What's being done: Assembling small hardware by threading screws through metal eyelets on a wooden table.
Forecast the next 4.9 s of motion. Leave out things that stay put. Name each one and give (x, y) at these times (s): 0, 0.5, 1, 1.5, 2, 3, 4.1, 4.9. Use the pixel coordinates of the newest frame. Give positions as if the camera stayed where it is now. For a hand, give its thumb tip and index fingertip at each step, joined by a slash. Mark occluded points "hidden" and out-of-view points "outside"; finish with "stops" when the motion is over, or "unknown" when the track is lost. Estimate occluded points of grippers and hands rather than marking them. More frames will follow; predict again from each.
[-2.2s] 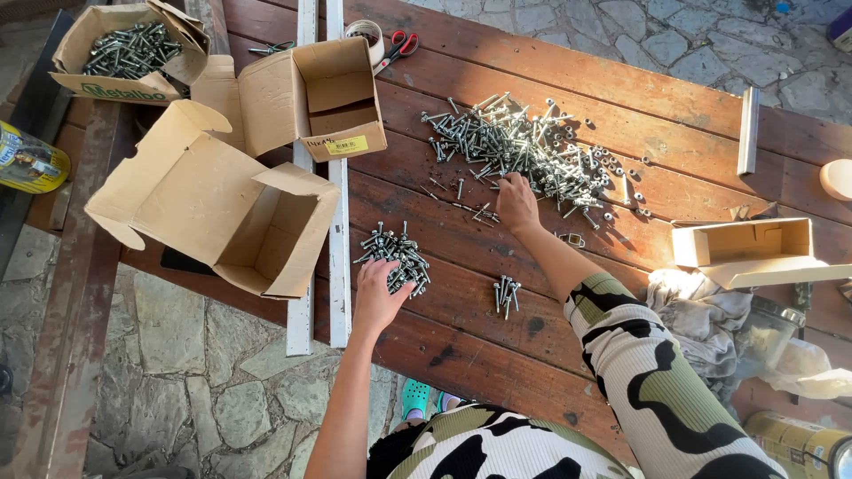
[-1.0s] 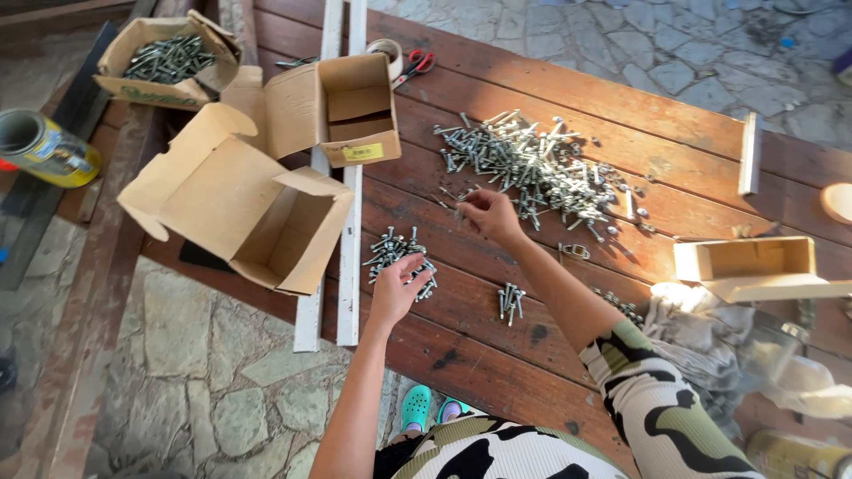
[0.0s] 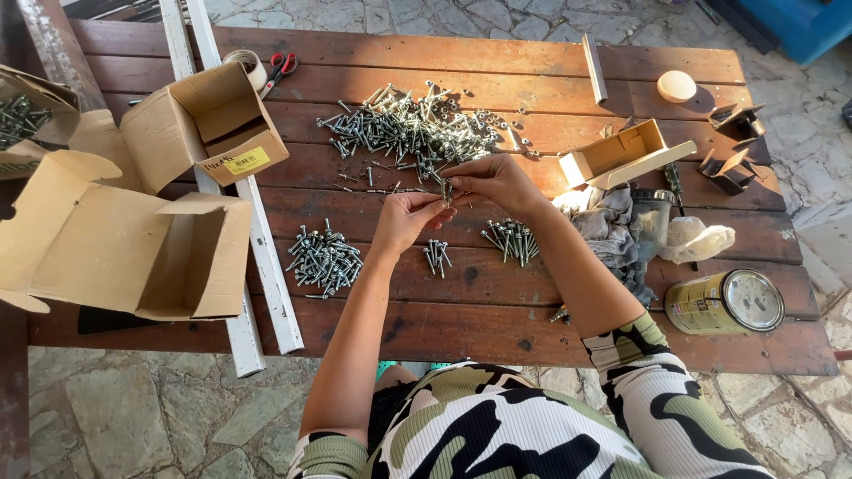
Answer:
silver hex-head screw: (443, 196) (408, 188) (364, 233) (311, 261) hidden hidden hidden hidden
silver hex-head screw: (449, 190) (413, 183) (366, 232) hidden hidden hidden hidden hidden
silver hex-head screw: hidden hidden hidden hidden hidden (320, 171) (306, 161) (388, 176)
silver hex-head screw: hidden hidden hidden hidden hidden (311, 241) (304, 209) (384, 180)
left hand: (447, 205)/(449, 199) (411, 200)/(412, 195) (363, 244)/(363, 239) (314, 257)/(313, 259) (314, 275)/(308, 259) (315, 247)/(315, 236) (295, 213)/(294, 205) (385, 172)/(387, 170)
right hand: (452, 184)/(445, 173) (421, 182)/(413, 170) (371, 229)/(364, 219) (363, 204)/(365, 196) (339, 162)/(352, 156) (322, 176)/(326, 172) (311, 171)/(316, 166) (393, 169)/(393, 163)

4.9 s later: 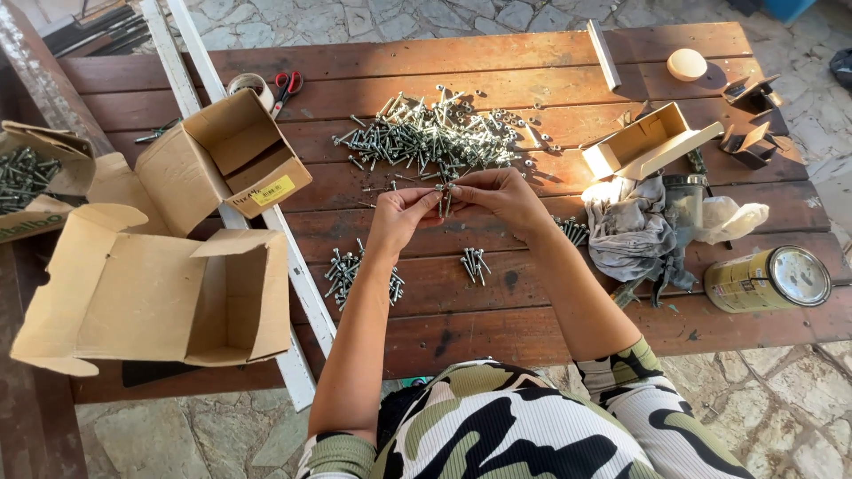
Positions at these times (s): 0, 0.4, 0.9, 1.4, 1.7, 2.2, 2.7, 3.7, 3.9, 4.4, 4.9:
silver hex-head screw: (449, 198) (447, 203) (412, 204) hidden hidden hidden hidden hidden hidden hidden hidden
silver hex-head screw: (441, 201) (442, 204) (407, 204) (370, 293) hidden hidden hidden hidden hidden hidden hidden
silver hex-head screw: hidden hidden hidden hidden hidden (366, 161) (470, 155) (537, 137) (497, 147) (458, 163) (434, 175)
silver hex-head screw: hidden hidden hidden hidden hidden hidden hidden (405, 133) (438, 136) (450, 158) (427, 179)
left hand: (442, 194)/(441, 190) (441, 199)/(444, 194) (417, 215)/(411, 201) (377, 301)/(372, 294) (377, 304)/(370, 296) (367, 289)/(362, 285) (396, 219)/(394, 217) (405, 138)/(402, 130) (430, 141)/(432, 128) (442, 161)/(444, 143) (421, 181)/(419, 162)
right hand: (454, 191)/(450, 185) (453, 199)/(451, 189) (414, 204)/(414, 196) (407, 189)/(404, 185) (368, 175)/(371, 172) (368, 169)/(371, 173) (473, 150)/(475, 151) (534, 153)/(535, 141) (502, 156)/(504, 146) (467, 173)/(468, 159) (448, 189)/(445, 176)

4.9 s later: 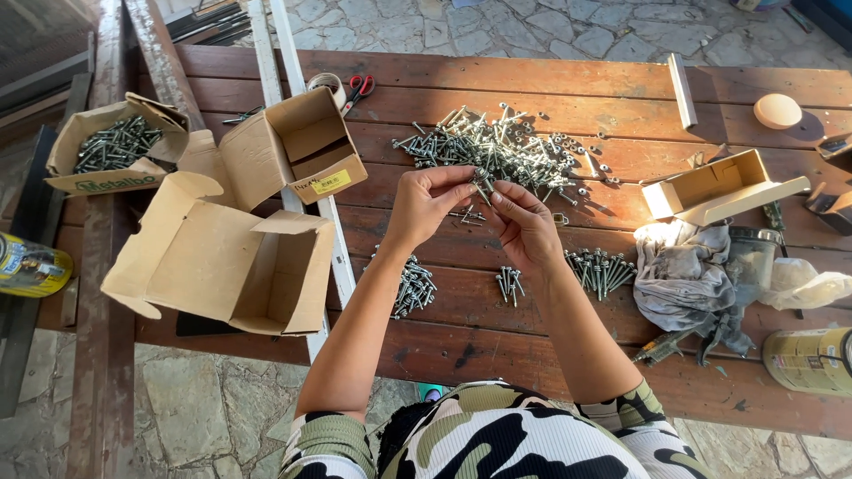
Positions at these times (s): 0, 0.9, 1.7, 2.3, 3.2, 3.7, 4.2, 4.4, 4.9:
silver hex-head screw: (487, 185) (456, 189) (427, 194) (424, 238) hidden hidden hidden hidden hidden
silver hex-head screw: (479, 186) (447, 195) (416, 201) (426, 230) (384, 273) hidden hidden hidden hidden
silver hex-head screw: hidden hidden hidden hidden hidden (468, 159) (515, 154) (506, 186) (476, 220)
silver hex-head screw: hidden hidden hidden hidden hidden (423, 255) (475, 191) (490, 193) (402, 280)
left hand: (474, 187)/(474, 169) (439, 194)/(449, 176) (401, 200)/(413, 184) (424, 226)/(423, 215) (389, 277)/(386, 269) (423, 264)/(419, 247) (482, 205)/(480, 194) (488, 207)/(486, 190) (405, 284)/(404, 276)
right hand: (498, 200)/(497, 187) (465, 205)/(465, 192) (437, 207)/(437, 195) (430, 244)/(432, 233) (458, 164)/(465, 155) (464, 167)/(465, 155) (524, 160)/(527, 154) (522, 198)/(526, 198) (487, 232)/(480, 226)

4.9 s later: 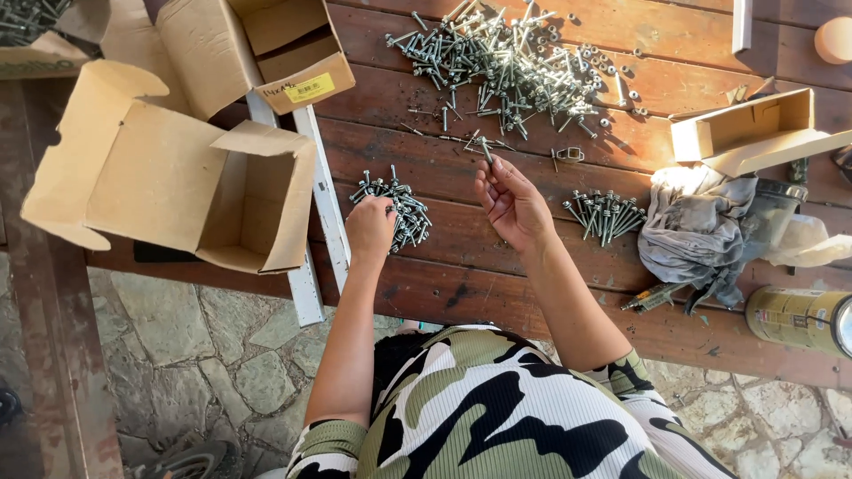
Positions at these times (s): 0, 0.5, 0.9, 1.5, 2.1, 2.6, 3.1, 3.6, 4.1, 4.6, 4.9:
silver hex-head screw: (486, 150) (460, 174) (466, 170) (444, 180) hidden hidden hidden hidden hidden hidden hidden
silver hex-head screw: (390, 209) (434, 175) (453, 173) (436, 178) (388, 212) hidden hidden hidden hidden hidden hidden
silver hex-head screw: hidden hidden hidden hidden (443, 113) (441, 106) (400, 173) hidden hidden hidden hidden
silver hex-head screw: hidden hidden hidden hidden hidden hidden hidden (446, 89) (475, 110) (516, 114) (509, 121)
silver hex-head screw: hidden hidden hidden hidden hidden hidden hidden (382, 199) (421, 122) (500, 112) (500, 120)
left hand: (393, 214)/(393, 205) (436, 173)/(431, 154) (452, 172)/(451, 153) (446, 189)/(438, 164) (393, 226)/(390, 216) (380, 218)/(373, 208) (402, 175)/(399, 172) (384, 202)/(380, 196) (424, 134)/(419, 117) (497, 123)/(497, 100) (499, 122)/(496, 97)
right hand: (497, 167)/(489, 158) (468, 194)/(464, 181) (470, 189)/(470, 178) (445, 200)/(446, 189) (476, 158)/(474, 145) (438, 121)/(443, 119) (400, 193)/(399, 188) (441, 89)/(452, 92) (475, 107)/(479, 103) (521, 121)/(523, 115) (508, 129)/(511, 124)

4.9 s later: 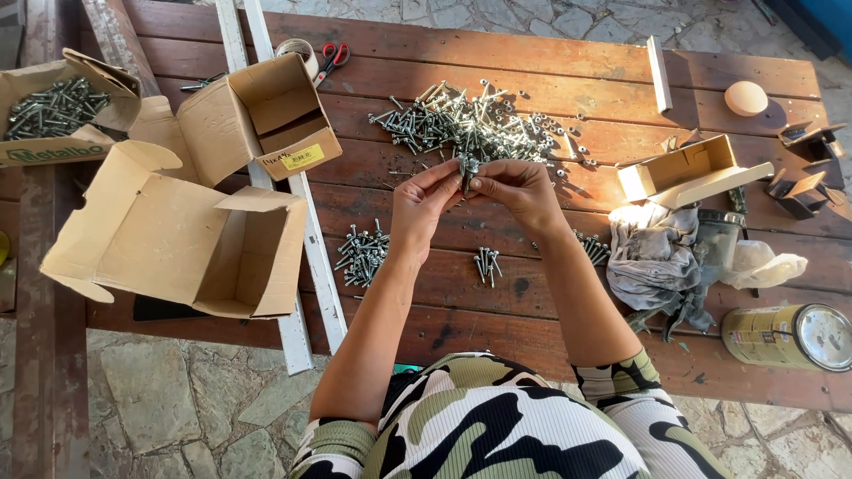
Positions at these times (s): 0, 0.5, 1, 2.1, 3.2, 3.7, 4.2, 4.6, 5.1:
silver hex-head screw: (471, 174) (422, 199) (382, 263) (368, 262) hidden hidden hidden hidden hidden
silver hex-head screw: (465, 174) (415, 198) (358, 264) (366, 267) hidden hidden hidden hidden hidden
silver hex-head screw: hidden hidden hidden hidden hidden hidden (515, 186) (499, 233) (490, 257)
silver hex-head screw: hidden hidden hidden hidden hidden hidden hidden (515, 235) (498, 256)
left hand: (463, 176)/(459, 157) (420, 208)/(413, 193) (365, 264)/(355, 257) (373, 273)/(365, 260) (469, 184)/(469, 182) (434, 156)/(435, 156) (514, 195)/(508, 187) (500, 235)/(496, 229) (494, 254)/(490, 248)
right hand: (472, 180)/(474, 177) (420, 210)/(422, 204) (380, 270)/(379, 257) (372, 266)/(368, 254) (525, 296)/(524, 286) (528, 282)/(528, 274) (533, 211)/(533, 206) (509, 240)/(513, 237) (493, 261)/(495, 253)

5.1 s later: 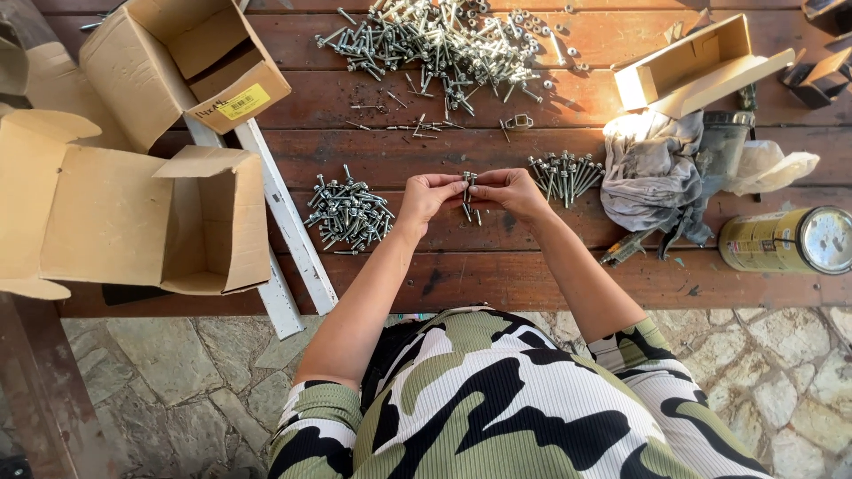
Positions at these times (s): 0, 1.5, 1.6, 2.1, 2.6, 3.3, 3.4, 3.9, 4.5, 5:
silver hex-head screw: hidden hidden hidden (390, 25) (432, 12) (363, 134) (351, 171) (339, 204) hidden hidden
left hand: (469, 183)/(465, 176) (400, 133)/(389, 123) (409, 112)/(402, 103) (403, 52)/(403, 50) (429, 1)/(431, 6) (367, 139)/(363, 122) (350, 172)/(349, 157) (341, 212)/(335, 198) (356, 119)/(358, 107) (399, 60)/(400, 49)
right hand: (468, 191)/(470, 182) (502, 222)/(498, 211) (506, 224)/(505, 211) (502, 220)/(500, 210) (494, 190)/(491, 182) (457, 178)/(452, 168) (456, 181)/(449, 172) (476, 190)/(462, 181) (500, 196)/(493, 174) (539, 213)/(541, 197)

